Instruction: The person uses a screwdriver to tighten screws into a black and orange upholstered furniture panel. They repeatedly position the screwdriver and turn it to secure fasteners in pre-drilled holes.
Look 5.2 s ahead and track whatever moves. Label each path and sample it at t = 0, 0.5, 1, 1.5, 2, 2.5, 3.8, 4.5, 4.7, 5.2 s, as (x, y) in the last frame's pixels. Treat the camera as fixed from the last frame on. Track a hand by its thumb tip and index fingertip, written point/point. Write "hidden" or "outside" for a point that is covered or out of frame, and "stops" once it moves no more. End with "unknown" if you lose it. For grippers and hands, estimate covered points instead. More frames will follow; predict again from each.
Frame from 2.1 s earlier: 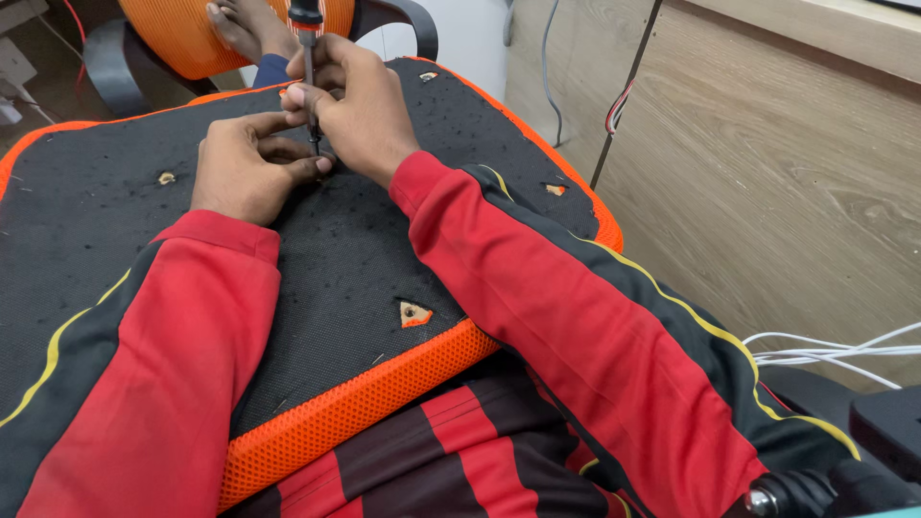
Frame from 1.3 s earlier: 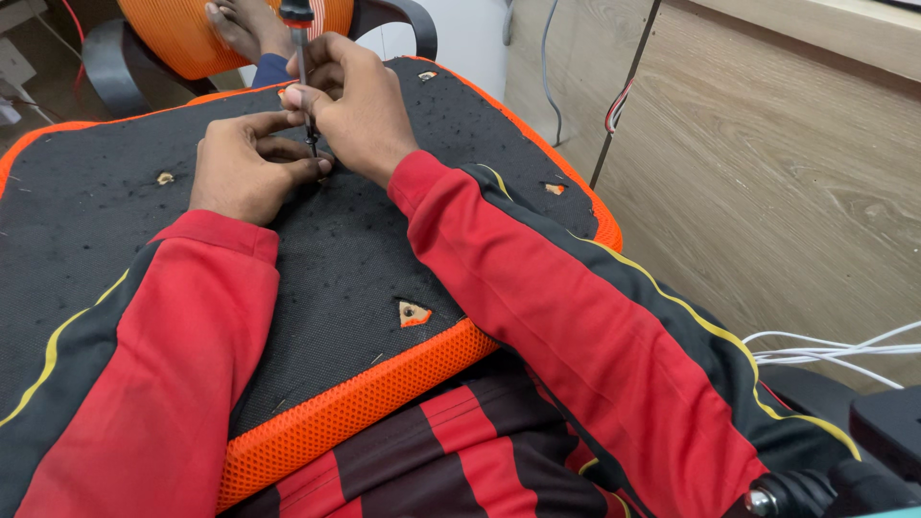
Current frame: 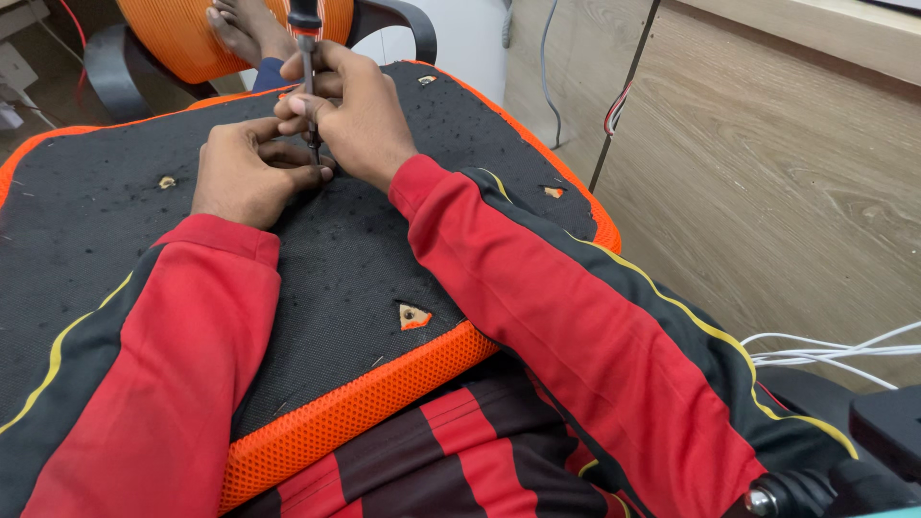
red and black screwdriver: (305, 39) (297, 35) (295, 36) (311, 39) (302, 37) (312, 37) (304, 37) (326, 72) (337, 90) (329, 88)
left hand: (322, 177)/(311, 142) (321, 180)/(305, 130) (321, 176)/(309, 131) (322, 178)/(309, 125) (320, 177)/(310, 131) (320, 178)/(305, 125) (321, 181)/(308, 135) (316, 175)/(312, 154) (313, 169)/(301, 150) (311, 170)/(295, 124)
right hand: (299, 97)/(288, 74) (295, 88)/(284, 68) (290, 95)/(277, 76) (303, 89)/(298, 76) (293, 89)/(293, 78) (303, 96)/(298, 76) (297, 85)/(275, 66) (292, 112)/(284, 86) (284, 133)/(257, 111) (271, 118)/(277, 105)

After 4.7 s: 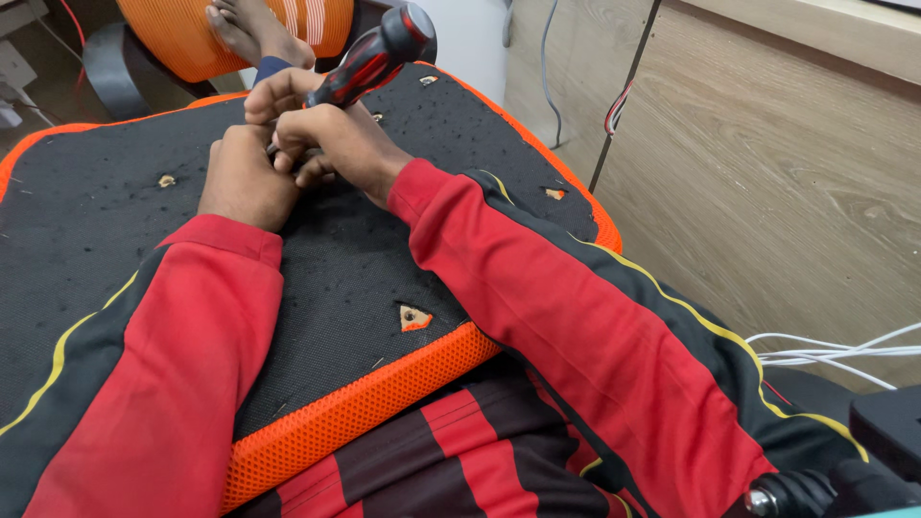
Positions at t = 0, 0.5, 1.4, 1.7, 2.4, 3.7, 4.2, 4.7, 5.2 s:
red and black screwdriver: (338, 89) (330, 87) (294, 93) (293, 85) (308, 81) (304, 77) (303, 74) (319, 71) (345, 49)
black screw: hidden hidden hidden hidden hidden (291, 172) (296, 169) (290, 123) (321, 151)
left hand: (314, 168)/(302, 149) (312, 169)/(296, 123) (249, 137)/(253, 106) (249, 139)/(264, 112) (260, 148)/(285, 131) (278, 177)/(295, 152) (278, 166)/(288, 152) (294, 134)/(282, 128) (322, 171)/(311, 149)
right hand: (285, 132)/(258, 110) (272, 117)/(278, 104) (278, 143)/(297, 126) (277, 135)/(290, 120) (288, 127)/(299, 114) (296, 137)/(311, 122) (300, 140)/(312, 126) (300, 131)/(316, 125) (332, 88)/(332, 94)

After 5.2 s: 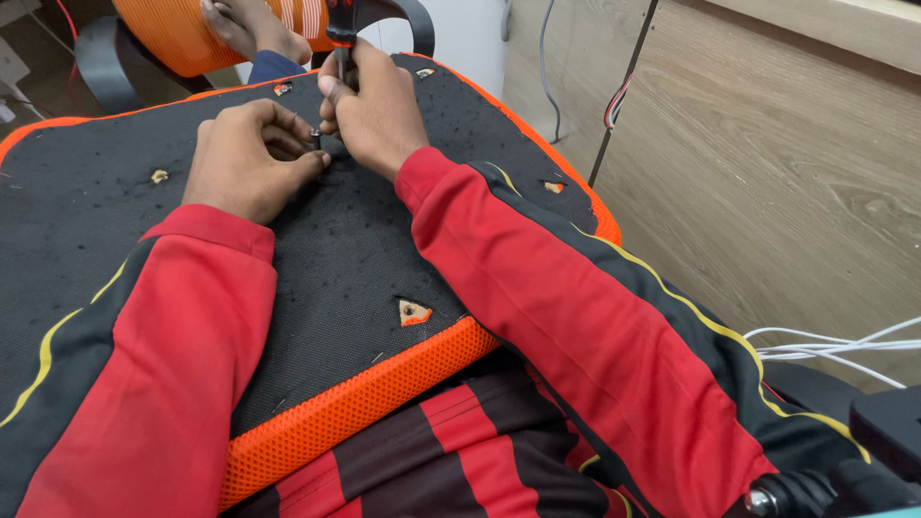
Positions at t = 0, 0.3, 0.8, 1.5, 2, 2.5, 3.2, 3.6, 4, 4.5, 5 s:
red and black screwdriver: (341, 37) (350, 43) (336, 42) (333, 44) (342, 66) (355, 66) (353, 77) (370, 95) (370, 119) (369, 85) (368, 122)
left hand: (317, 162)/(306, 141) (315, 170)/(315, 137) (314, 170)/(307, 153) (308, 167)/(305, 154) (322, 171)/(308, 153) (324, 175)/(307, 156) stops
right hand: (328, 78)/(328, 84) (335, 78)/(335, 87) (329, 70)/(327, 83) (337, 74)/(332, 80) (371, 97)/(363, 93) (372, 92)/(356, 60) (336, 39)/(366, 110) (346, 77)/(389, 123) (341, 104)/(396, 131) (352, 48)/(372, 105) (344, 108)/(395, 135)

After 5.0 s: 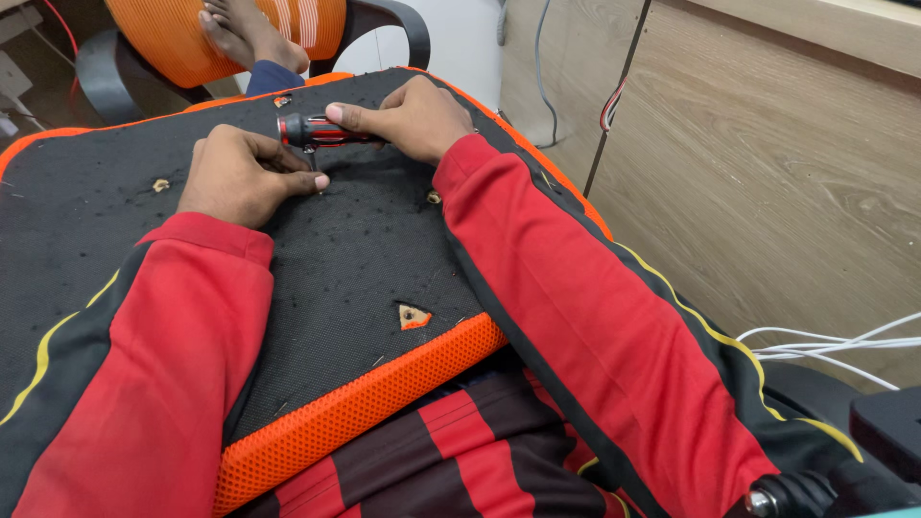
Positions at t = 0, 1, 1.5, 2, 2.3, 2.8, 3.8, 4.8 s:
red and black screwdriver: (363, 131) (353, 132) (360, 131) (370, 41) (323, 77) (324, 47) (310, 39) (304, 38)
right hand: (338, 118)/(389, 143) (331, 118)/(380, 146) (336, 122)/(395, 152) (368, 58)/(352, 28) (328, 114)/(319, 119) (324, 93)/(318, 99) (299, 86)/(298, 86) (300, 90)/(280, 63)

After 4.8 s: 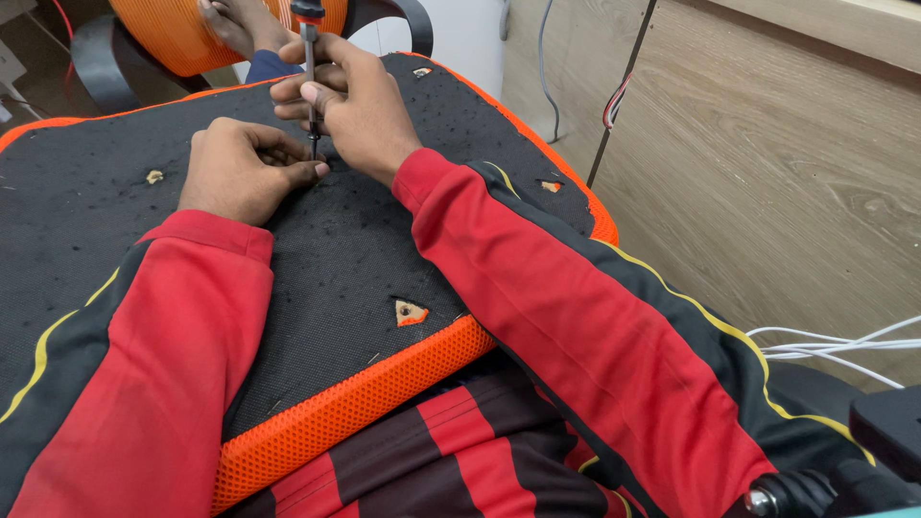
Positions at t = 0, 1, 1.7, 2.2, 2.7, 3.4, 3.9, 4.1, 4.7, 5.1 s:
red and black screwdriver: (308, 26) (294, 26) (295, 26) (304, 27) (314, 26) (317, 27) (316, 27) (311, 28) (309, 30) (281, 35)
left hand: (318, 174)/(306, 157) (315, 174)/(307, 155) (318, 174)/(305, 155) (314, 173)/(305, 157) (320, 168)/(305, 147) (318, 172)/(306, 154) (310, 168)/(302, 145) (307, 173)/(304, 148) (312, 171)/(301, 146) (310, 172)/(298, 130)
right hand: (304, 79)/(284, 51) (302, 86)/(277, 66) (306, 84)/(281, 64) (306, 83)/(283, 62) (300, 73)/(288, 57) (312, 83)/(293, 60) (304, 88)/(298, 67) (299, 91)/(296, 69) (300, 79)/(289, 56) (298, 90)/(296, 75)

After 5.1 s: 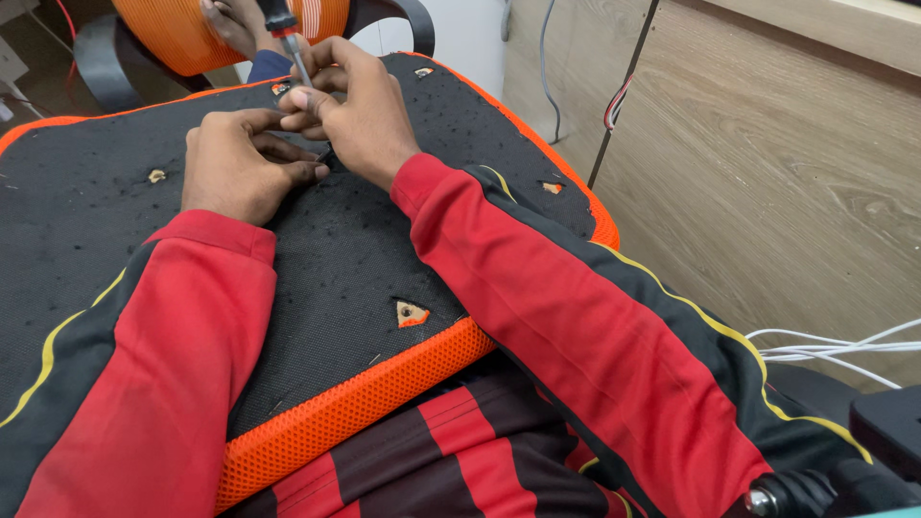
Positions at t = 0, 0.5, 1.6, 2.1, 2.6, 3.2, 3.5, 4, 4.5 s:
red and black screwdriver: (283, 32) (300, 31) (306, 29) (309, 24) (308, 25) (303, 21) (319, 25) (306, 25) (301, 22)
black screw: (325, 157) (321, 145) stops
left hand: (312, 169)/(300, 128) (321, 167)/(306, 107) (313, 160)/(300, 116) (318, 166)/(303, 119) (317, 169)/(304, 120) (315, 166)/(309, 122) (317, 170)/(308, 133) (320, 167)/(303, 119) (317, 166)/(309, 121)
right hand: (300, 87)/(298, 72) (307, 74)/(298, 62) (300, 71)/(297, 48) (291, 72)/(306, 58) (302, 72)/(286, 42) (294, 90)/(308, 63) (302, 80)/(298, 62) (290, 79)/(298, 54) (291, 73)/(296, 45)

